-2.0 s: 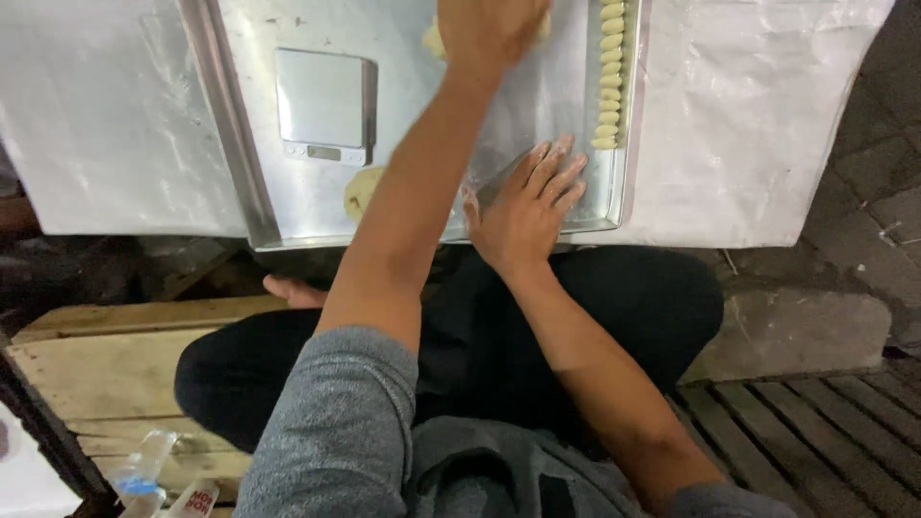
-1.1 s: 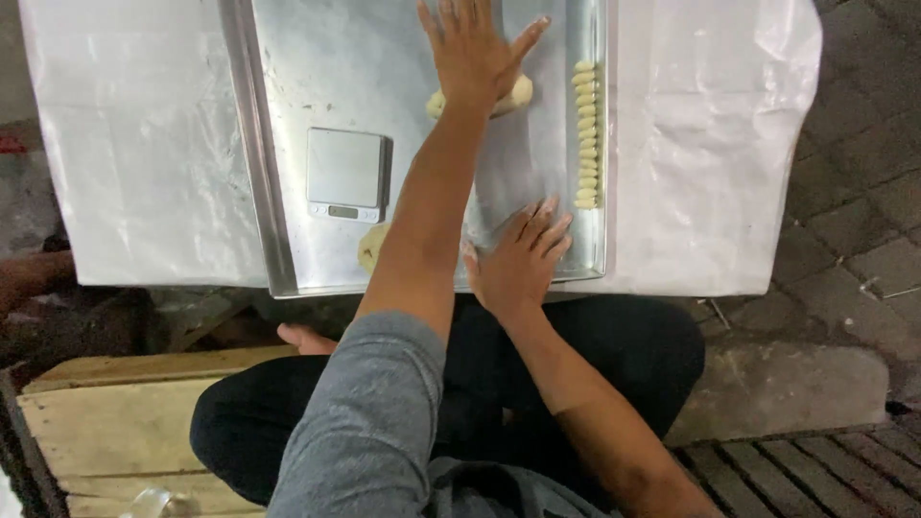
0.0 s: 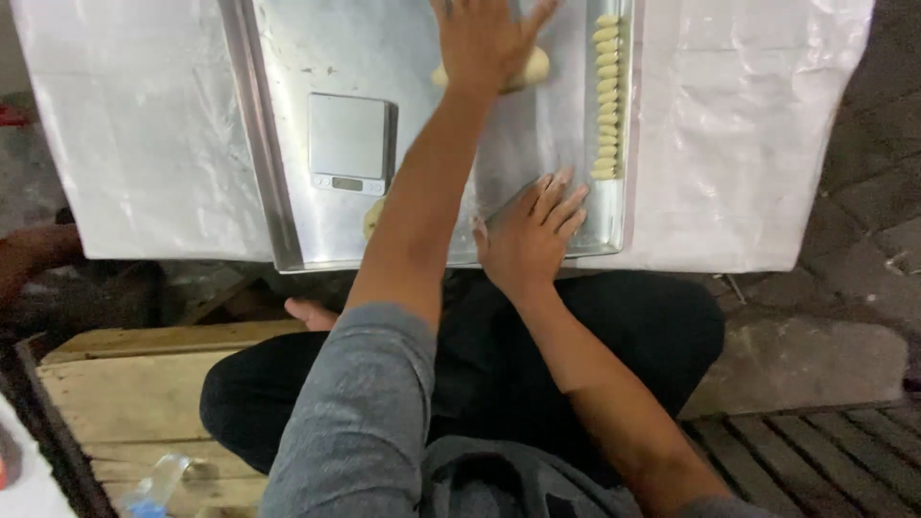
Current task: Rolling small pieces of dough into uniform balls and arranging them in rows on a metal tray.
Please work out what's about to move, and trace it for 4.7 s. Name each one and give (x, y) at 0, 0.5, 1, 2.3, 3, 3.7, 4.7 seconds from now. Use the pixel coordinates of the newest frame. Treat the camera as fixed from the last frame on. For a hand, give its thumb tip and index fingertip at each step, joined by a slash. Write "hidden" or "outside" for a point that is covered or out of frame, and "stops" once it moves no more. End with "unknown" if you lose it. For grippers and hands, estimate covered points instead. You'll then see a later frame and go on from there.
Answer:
pale yellow dough log: (490, 156) (492, 151) (492, 138) (462, 173) (468, 180) (468, 191) (464, 191)
right hand: (477, 217)/(545, 179) (498, 228)/(553, 185) (515, 230)/(550, 187) (471, 220)/(557, 173) (519, 170)/(518, 158) (504, 174)/(508, 161) (493, 178)/(499, 170)

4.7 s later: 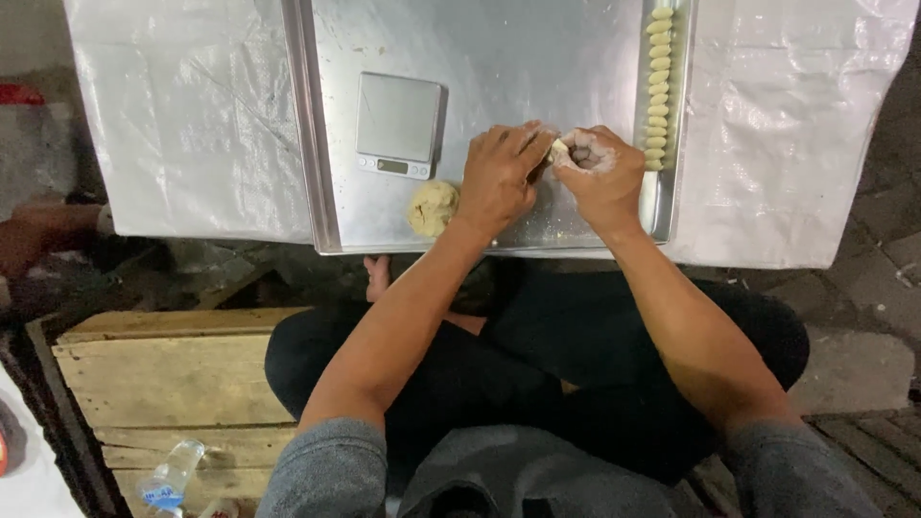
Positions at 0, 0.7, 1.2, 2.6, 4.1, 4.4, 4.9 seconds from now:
pale yellow dough log: (518, 167) (508, 162) (500, 157) stops
small dough piece: (560, 150) (557, 134) (409, 95) (554, 137) (550, 140) (547, 144) (545, 145)
left hand: (530, 171)/(552, 136) (548, 143)/(554, 129) (411, 109)/(408, 84) (544, 145)/(545, 132) (546, 148)/(552, 132) (535, 150)/(546, 151) (551, 140)/(549, 128)
right hand: (554, 150)/(560, 143) (563, 150)/(573, 110) (550, 157)/(554, 128) (557, 145)/(557, 137) (555, 146)/(561, 144) (550, 152)/(557, 139) (550, 153)/(559, 132)

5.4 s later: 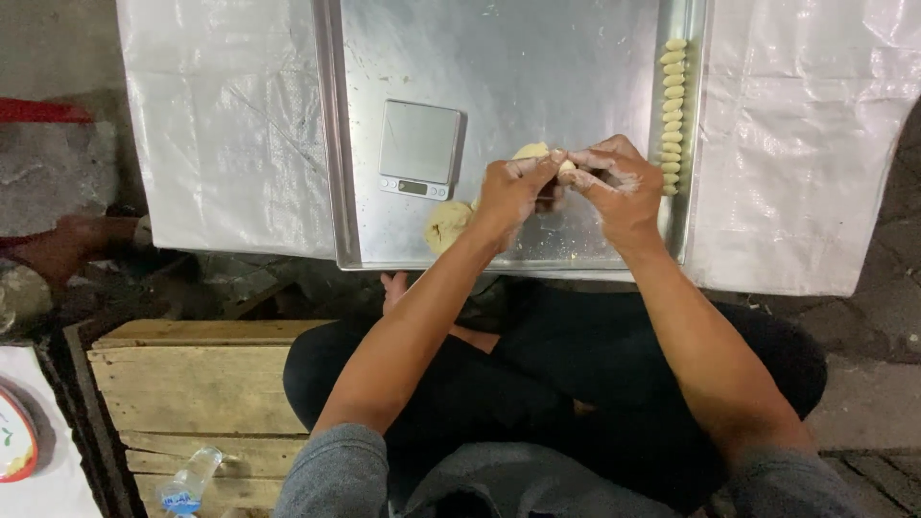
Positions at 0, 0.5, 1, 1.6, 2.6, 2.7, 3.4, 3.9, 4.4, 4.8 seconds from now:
small dough piece: (567, 168) hidden hidden hidden hidden hidden hidden hidden (503, 219) (560, 217)
left hand: (563, 155)/(566, 173) (589, 182)/(596, 185) (595, 192)/(609, 209) (567, 198)/(594, 187) (581, 217)/(587, 188) (603, 200)/(611, 176) (548, 237)/(544, 167) (478, 203)/(552, 169) (448, 165)/(533, 157) (442, 171)/(519, 138)
right hand: (566, 174)/(578, 151) (619, 155)/(608, 116) (631, 219)/(660, 112) (593, 163)/(661, 116) (598, 247)/(617, 155) (628, 224)/(667, 123) (570, 211)/(634, 123) (503, 244)/(543, 141) (524, 236)/(547, 199) (557, 227)/(567, 213)

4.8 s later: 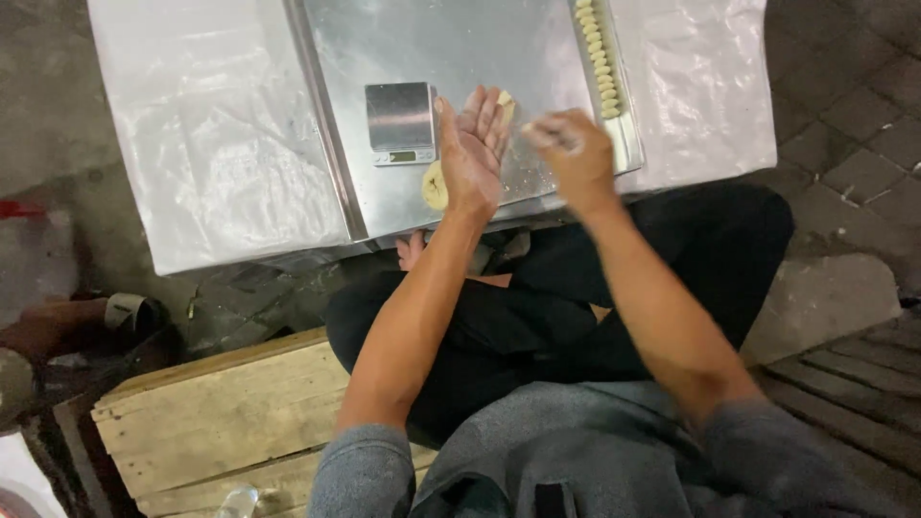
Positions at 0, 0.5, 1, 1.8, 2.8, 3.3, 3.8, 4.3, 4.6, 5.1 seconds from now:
pale yellow dough log: (499, 115) (499, 115) (499, 115) (499, 115) (492, 148) (487, 142) (490, 146) (484, 150) (475, 155) (475, 155)
small dough piece: (532, 132) (620, 125) (624, 125) (597, 149) stops
small dough piece: hidden hidden hidden hidden hidden hidden (507, 127) (510, 124) (504, 126) (412, 125)
left hand: (437, 107)/(484, 89) (450, 93)/(481, 84) (472, 98)/(474, 88) (500, 132)/(484, 116) (499, 163)/(482, 120) (494, 159)/(486, 121) (502, 155)/(494, 123) (489, 162)/(497, 123) (501, 135)/(489, 105) (412, 123)/(410, 118)
right hand: (533, 136)/(537, 124) (618, 128)/(620, 122) (628, 127)/(624, 125) (621, 146)/(635, 145) (543, 268)/(517, 247) (518, 132)/(513, 105) (510, 138)/(507, 119) (513, 127)/(512, 120) (515, 129)/(507, 117) (516, 126)/(509, 110)

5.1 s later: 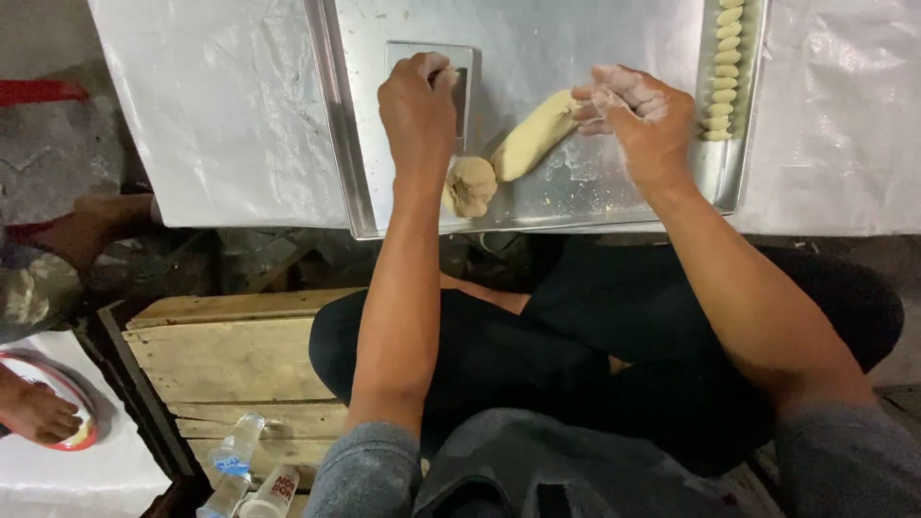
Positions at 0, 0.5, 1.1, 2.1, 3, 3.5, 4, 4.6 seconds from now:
small dough piece: (449, 76) (460, 81) (568, 118) (577, 97) hidden hidden hidden hidden
left hand: (449, 75)/(448, 65) (469, 79)/(466, 72) (561, 108)/(564, 116) (564, 109)/(574, 96) (623, 180)/(629, 146) (542, 118)/(573, 148) (591, 221)/(581, 138) (599, 133)/(588, 93)
right hand: (600, 102)/(598, 70) (573, 121)/(575, 94) (576, 135)/(577, 102) (596, 114)/(598, 94) (664, 104)/(653, 21) (554, 166)/(619, 97) (576, 262)/(601, 131) (572, 237)/(597, 102)

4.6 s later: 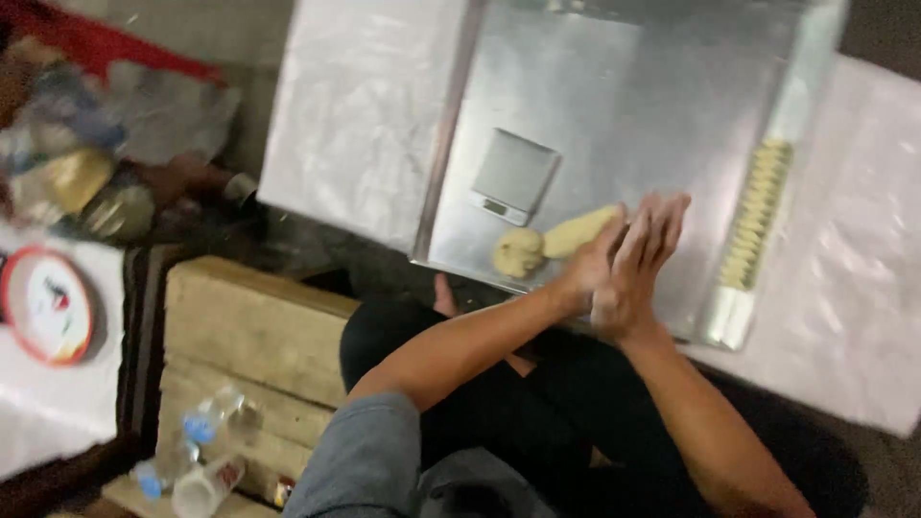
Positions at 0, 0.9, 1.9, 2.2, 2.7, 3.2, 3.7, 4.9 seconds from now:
small dough piece: hidden hidden hidden hidden hidden (621, 213) (775, 125) (777, 114)
left hand: (634, 230)/(631, 201) (645, 243)/(658, 231) (653, 264)/(651, 203) (675, 263)/(666, 186) (611, 219)/(618, 246) (582, 181)/(623, 177) (585, 171)/(612, 171) (596, 223)/(599, 201)
right hand: (601, 295)/(642, 202) (642, 220)/(677, 174) (634, 230)/(700, 182) (641, 225)/(716, 179) (637, 227)/(713, 175) (610, 225)/(617, 208) (778, 140)/(788, 118) (684, 225)/(694, 192)

